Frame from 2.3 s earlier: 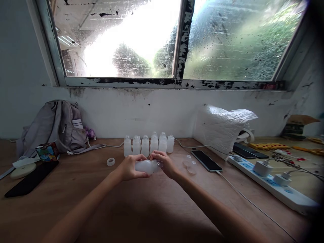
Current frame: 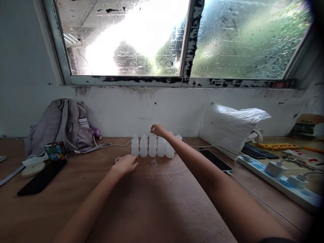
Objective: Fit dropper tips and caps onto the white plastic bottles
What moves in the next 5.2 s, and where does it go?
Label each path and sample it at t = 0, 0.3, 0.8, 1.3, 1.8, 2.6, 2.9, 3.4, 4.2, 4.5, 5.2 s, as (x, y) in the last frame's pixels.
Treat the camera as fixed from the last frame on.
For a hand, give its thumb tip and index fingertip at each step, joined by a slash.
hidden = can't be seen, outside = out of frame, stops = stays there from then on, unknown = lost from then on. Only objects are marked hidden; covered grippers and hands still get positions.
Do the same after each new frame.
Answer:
white screw collar ring: (117, 160) (125, 159) (138, 159) (155, 161) (154, 163) (159, 163) stops
clear silicone nipple tip: (154, 163) (154, 163) (154, 163) (158, 165) stops
left hand: (138, 163)/(138, 161) (128, 160)/(126, 156) (142, 161)/(141, 157) (158, 162)/(158, 154) (158, 164)/(157, 162) (158, 164)/(159, 159) (157, 167)/(159, 160) (157, 167)/(159, 162) (158, 162)/(159, 163) stops
right hand: (151, 131)/(151, 130) (151, 133)/(152, 132) (158, 156)/(156, 153) (159, 167)/(156, 161) (162, 166)/(158, 162) (162, 162)/(160, 160) (162, 165)/(159, 161) (161, 167)/(160, 164) (161, 162)/(159, 164) stops

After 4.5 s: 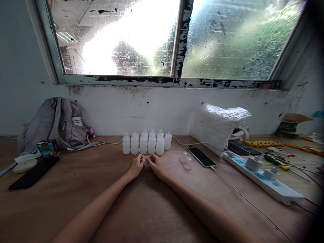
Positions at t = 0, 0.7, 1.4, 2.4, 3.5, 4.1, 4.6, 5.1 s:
left hand: (145, 158)/(146, 159) (145, 157)/(147, 157) (145, 159)/(145, 160) (145, 161)/(145, 159) (149, 163)/(147, 159) (144, 159)/(143, 154) (140, 131)/(138, 130) (143, 130)/(139, 128)

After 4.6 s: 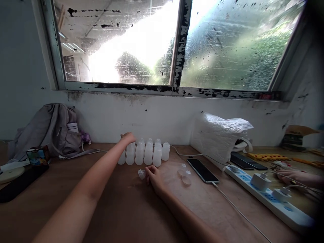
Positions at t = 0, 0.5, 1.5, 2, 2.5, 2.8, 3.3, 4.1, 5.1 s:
white plastic bottle: (132, 144) (133, 144) (143, 173) (148, 170) (148, 171) (149, 172) (150, 174) (153, 170) (147, 169)
white screw collar ring: (142, 174) (143, 174) (157, 162) (155, 160) (155, 163) (155, 164) (157, 166) (156, 158) (154, 164)
clear silicone nipple tip: (140, 175) (141, 176) (157, 162) (157, 158) (157, 161) (157, 161) (159, 164) (156, 154) (158, 162)
left hand: (136, 140)/(134, 139) (139, 139)/(136, 136) (148, 165)/(146, 160) (154, 178)/(151, 166) (154, 179)/(151, 169) (154, 180)/(152, 173) (154, 182)/(154, 174) (159, 171)/(160, 171) (151, 177)/(146, 165)
right hand: (146, 167)/(147, 171) (146, 167)/(147, 170) (163, 154)/(162, 161) (156, 153)/(154, 156) (157, 158)/(155, 158) (158, 160)/(156, 159) (155, 159)/(164, 164) (156, 157)/(153, 158) unknown

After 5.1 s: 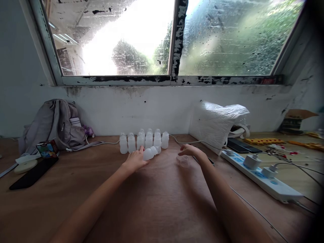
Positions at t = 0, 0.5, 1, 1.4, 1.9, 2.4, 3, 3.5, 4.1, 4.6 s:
white plastic bottle: (147, 155) (146, 148) (145, 147) (144, 147) (142, 148) (146, 155) (149, 153) (151, 158) (148, 161) (135, 118)
white screw collar ring: (153, 151) (154, 145) (152, 143) (152, 142) (152, 145) (156, 153) (159, 151) (153, 150) (149, 152) (134, 110)
clear silicone nipple tip: (157, 148) (158, 143) (156, 141) (156, 140) (156, 144) hidden hidden hidden hidden hidden
clear dome cap: (181, 157) (165, 142) (157, 140) (157, 139) (157, 144) (159, 153) (162, 149) (154, 147) (149, 148) (134, 105)
left hand: (151, 161)/(146, 152) (150, 156)/(146, 149) (148, 155)/(145, 146) (147, 154)/(144, 145) (145, 156)/(144, 148) (147, 162)/(145, 153) (151, 161)/(149, 151) (152, 165)/(152, 157) (151, 147)/(147, 139) (139, 108)/(134, 107)

